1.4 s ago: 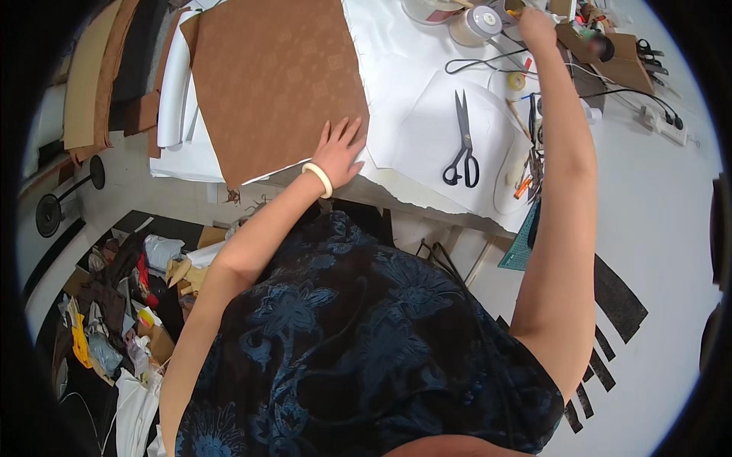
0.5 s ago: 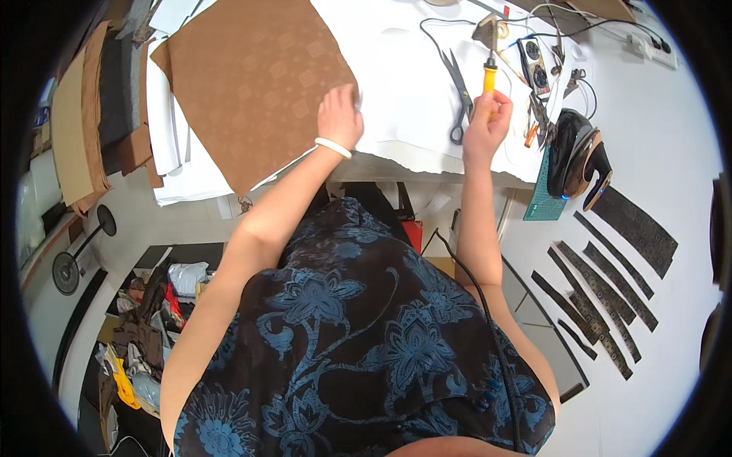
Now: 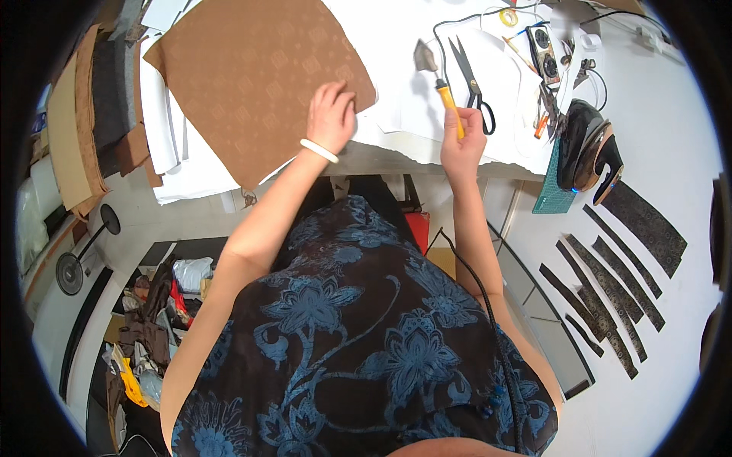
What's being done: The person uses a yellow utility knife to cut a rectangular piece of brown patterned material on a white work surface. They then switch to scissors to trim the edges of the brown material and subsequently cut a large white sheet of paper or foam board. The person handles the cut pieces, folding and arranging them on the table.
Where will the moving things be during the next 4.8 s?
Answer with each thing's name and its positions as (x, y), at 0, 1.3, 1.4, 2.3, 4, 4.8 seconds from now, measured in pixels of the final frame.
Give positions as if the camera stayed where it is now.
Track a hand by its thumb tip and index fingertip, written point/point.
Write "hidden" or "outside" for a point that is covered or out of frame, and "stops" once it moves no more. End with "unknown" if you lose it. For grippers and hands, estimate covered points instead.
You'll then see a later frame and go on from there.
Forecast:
yellow-handled mini iron: (443, 89) (392, 125) (392, 125) (384, 109) (362, 74) (348, 51)
left hand: (352, 106)/(351, 96) (353, 82)/(350, 53) unknown
right hand: (449, 111)/(450, 115) (392, 142)/(399, 136) (391, 142)/(398, 136) (381, 126)/(388, 121) (358, 93)/(368, 88) (342, 67)/(353, 63)

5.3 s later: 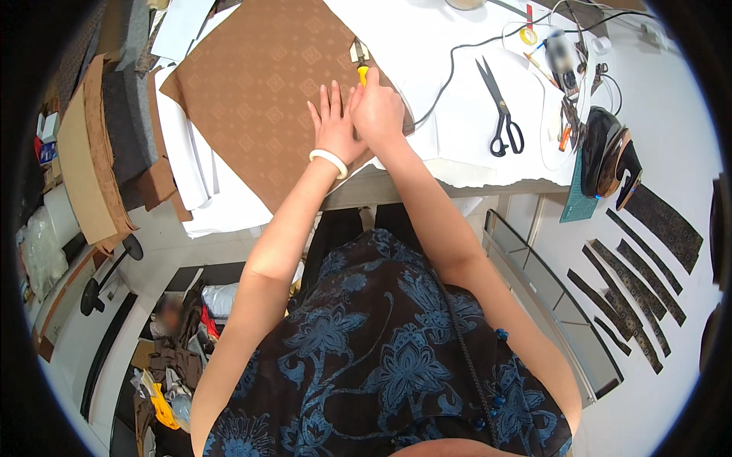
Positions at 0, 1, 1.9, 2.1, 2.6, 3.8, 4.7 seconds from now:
yellow-handled mini iron: (363, 70) (342, 49) (316, 26) (313, 23) (307, 16) outside hidden
left hand: (374, 132)/(355, 86) (376, 138)/(350, 90) (376, 137)/(350, 92) (375, 138)/(351, 93) (376, 138)/(350, 92) (371, 137)/(348, 89) (401, 156)/(409, 159)
right hand: (359, 88)/(368, 81) (342, 67)/(352, 61) (318, 44)/(328, 34) (315, 41)/(325, 32) (311, 31)/(320, 23) outside (494, 135)/(509, 119)

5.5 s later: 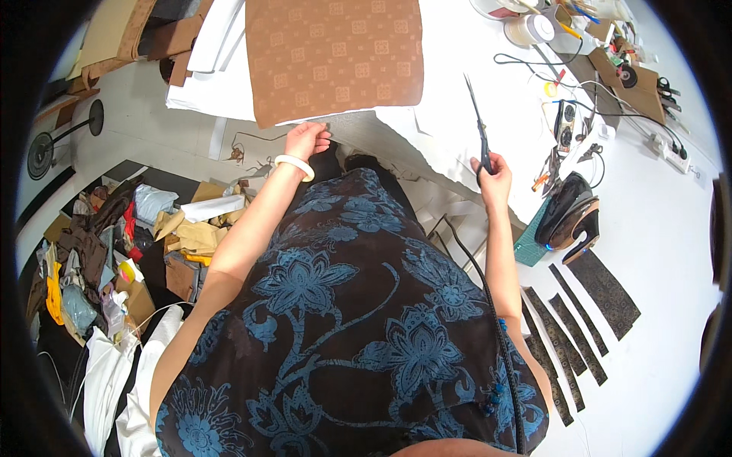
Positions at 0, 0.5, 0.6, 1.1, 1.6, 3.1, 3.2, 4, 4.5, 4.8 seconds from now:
brown patterned fabric sheet: (334, 32) (336, 38) (336, 38) (336, 39) (339, 43) (337, 48) stops
large black scissors: (482, 129) (438, 148) (440, 147) (453, 72) (461, 89) (437, 138) (437, 138) (435, 129) (436, 126) (436, 118)
left hand: (321, 124)/(322, 128) (406, 97)/(416, 113) (408, 92)/(417, 105) (415, 95)/(420, 103) (422, 97)/(418, 96) (426, 104)/(424, 103) (426, 103)/(424, 103) (424, 106)/(425, 108) stops
right hand: (472, 159)/(481, 158) (429, 179)/(433, 177) (427, 175)/(432, 174) (424, 95)/(443, 101) (443, 118)/(451, 119) (434, 170)/(429, 170) (434, 170)/(429, 171) (435, 161)/(429, 164) (433, 157)/(428, 159) (434, 152)/(429, 158)

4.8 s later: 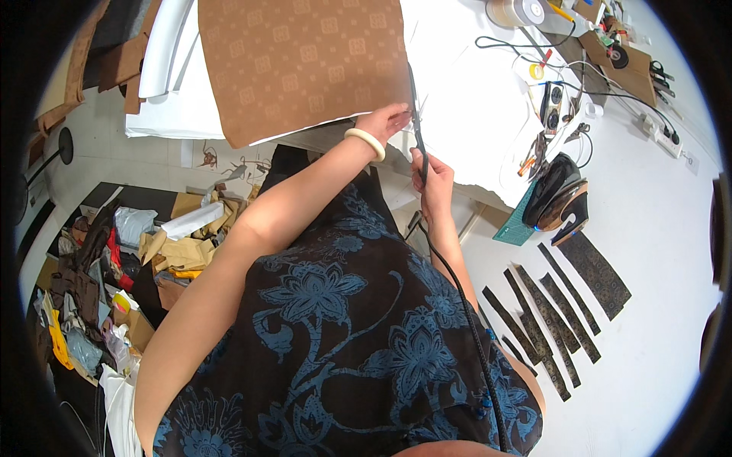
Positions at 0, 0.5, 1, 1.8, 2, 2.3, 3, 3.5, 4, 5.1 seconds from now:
large black scissors: (415, 118) (415, 116) (414, 111) (414, 109) (414, 103) (414, 104) (408, 96) (407, 95) (408, 93) (413, 79)
left hand: (401, 104)/(404, 105) (401, 107)/(405, 109) (400, 114)/(402, 114) (402, 118)/(403, 119) (401, 119)/(404, 121) (397, 117)/(401, 118) (379, 117)/(375, 117) (380, 119)/(375, 117) (379, 124)/(374, 122) (381, 137)/(375, 130)
right hand: (415, 152)/(410, 157) (415, 148)/(409, 150) (416, 139)/(412, 150) (413, 137)/(408, 146) (413, 132)/(408, 142) (411, 132)/(405, 140) (407, 126)/(397, 129) (403, 122)/(396, 133) (406, 115)/(401, 127) (417, 103)/(411, 113)

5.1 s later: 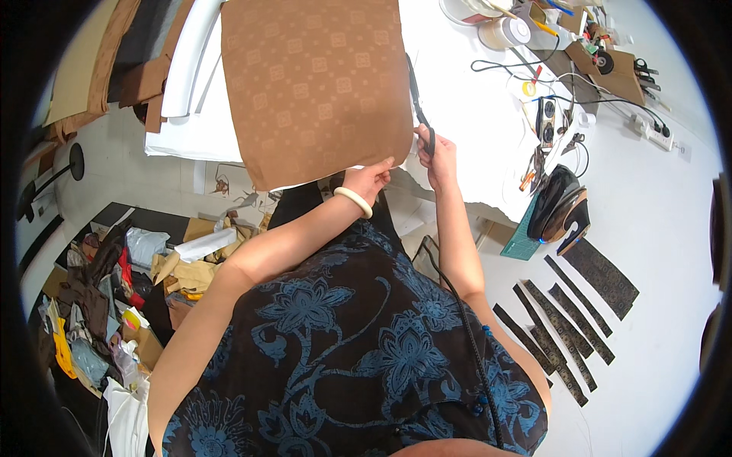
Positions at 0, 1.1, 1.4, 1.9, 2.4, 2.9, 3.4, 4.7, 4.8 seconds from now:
large black scissors: (416, 105) (416, 102) (417, 97) (416, 93) (415, 93) (415, 89) (416, 86) (415, 77) (415, 74)
left hand: (390, 159)/(384, 154) (391, 160)/(386, 156) (391, 162)/(387, 157) (391, 164)/(387, 158) (391, 165)/(388, 158) (392, 169)/(390, 163) (391, 172)/(388, 165) (390, 182)/(386, 170) (391, 182)/(386, 169)
right hand: (422, 127)/(416, 136) (417, 124)/(413, 134) (421, 118)/(413, 127) (420, 114)/(417, 128) (418, 115)/(414, 127) (418, 109)/(416, 125) (419, 106)/(415, 117) (414, 91)/(411, 103) (414, 90)/(411, 103)

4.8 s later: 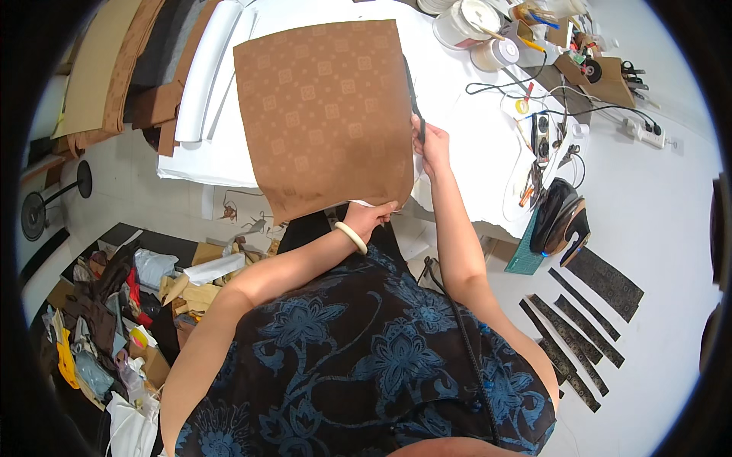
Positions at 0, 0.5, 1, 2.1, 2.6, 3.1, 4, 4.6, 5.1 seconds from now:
brown patterned fabric sheet: (326, 115) (328, 116) (327, 117) (324, 115) (322, 114) (318, 114) (315, 119) (338, 98) (333, 103)
large black scissors: (414, 102) (415, 94) (412, 84) (407, 69) (405, 64) (421, 60) (541, 231) (500, 191) (490, 175)
left hand: (395, 205)/(391, 193) (398, 210)/(392, 195) (397, 211)/(389, 195) (396, 211)/(388, 195) (395, 210)/(387, 196) (387, 202)/(382, 193) (254, 155)/(237, 161) (296, 142)/(296, 137) (324, 160)/(327, 157)
right hand: (414, 116)/(411, 129) (415, 109)/(417, 126) (413, 101)/(412, 114) (407, 82)/(408, 95) (404, 76)/(404, 87) (411, 73)/(415, 79) (523, 255)/(532, 255) (481, 212)/(486, 216) (471, 195)/(476, 197)

